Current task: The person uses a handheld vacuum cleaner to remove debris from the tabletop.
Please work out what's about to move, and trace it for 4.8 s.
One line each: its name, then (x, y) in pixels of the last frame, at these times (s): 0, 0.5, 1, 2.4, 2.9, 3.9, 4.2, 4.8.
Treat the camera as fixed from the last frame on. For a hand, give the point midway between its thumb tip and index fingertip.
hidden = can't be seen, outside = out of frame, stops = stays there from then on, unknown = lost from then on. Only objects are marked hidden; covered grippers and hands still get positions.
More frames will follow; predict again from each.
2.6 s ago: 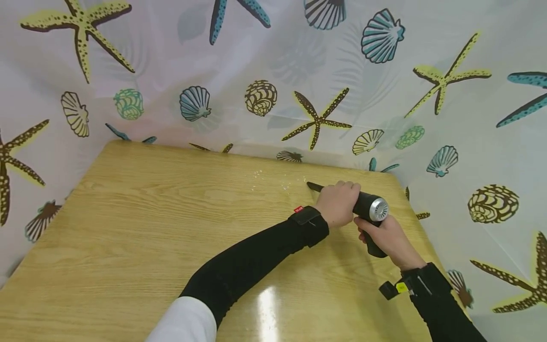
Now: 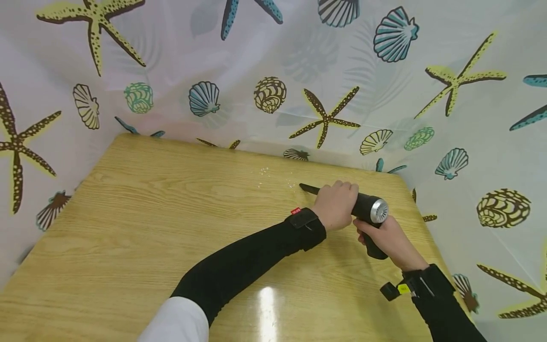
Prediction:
black handheld vacuum cleaner: (362, 206) (364, 211) (362, 213) (357, 207) (353, 204) (348, 199) (348, 199) (353, 204)
left hand: (349, 203) (349, 208) (348, 209) (343, 203) (340, 200) (336, 197) (336, 197) (341, 200)
right hand: (352, 215) (354, 220) (352, 222) (347, 216) (343, 212) (339, 209) (339, 208) (342, 211)

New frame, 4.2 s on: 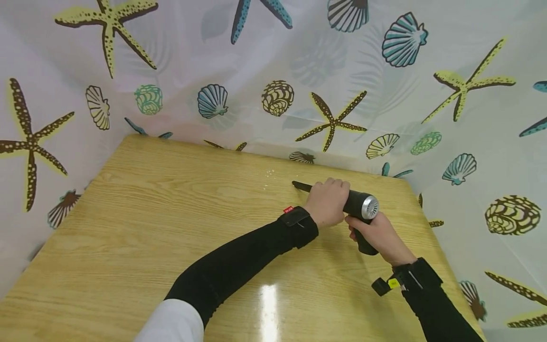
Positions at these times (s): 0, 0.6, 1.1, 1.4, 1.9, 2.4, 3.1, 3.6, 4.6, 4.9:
black handheld vacuum cleaner: (354, 202) (359, 207) (356, 202) (354, 198) (353, 198) (352, 204) (348, 208) (344, 208) (334, 202) (334, 203)
left hand: (342, 200) (347, 203) (345, 199) (343, 197) (341, 196) (339, 200) (334, 205) (329, 204) (321, 200) (320, 200)
right hand: (345, 212) (349, 215) (345, 211) (344, 208) (342, 207) (341, 213) (338, 217) (333, 217) (324, 211) (324, 211)

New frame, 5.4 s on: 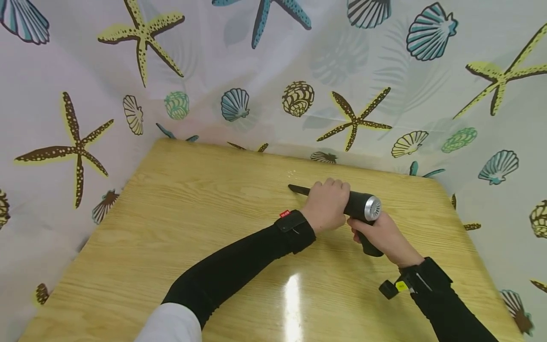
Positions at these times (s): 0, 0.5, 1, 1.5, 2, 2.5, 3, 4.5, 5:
black handheld vacuum cleaner: (356, 204) (357, 205) (354, 201) (353, 197) (350, 193) (348, 191) (346, 190) (339, 192) (345, 196)
left hand: (341, 201) (343, 200) (342, 196) (341, 193) (340, 192) (338, 190) unknown
right hand: (346, 212) (348, 213) (345, 208) (343, 206) (341, 204) (339, 200) (337, 201) (329, 202) (336, 205)

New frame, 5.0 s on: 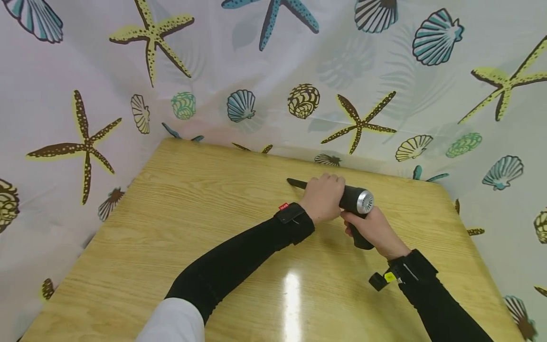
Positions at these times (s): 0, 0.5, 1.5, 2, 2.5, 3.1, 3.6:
black handheld vacuum cleaner: (350, 198) (366, 208) (406, 242) (413, 251) (409, 249) (379, 240) (362, 240)
left hand: (339, 196) (353, 205) (385, 234) (391, 241) (391, 238) (370, 227) (352, 226)
right hand: (340, 207) (356, 217) (393, 247) (398, 255) (400, 253) (384, 252) (370, 250)

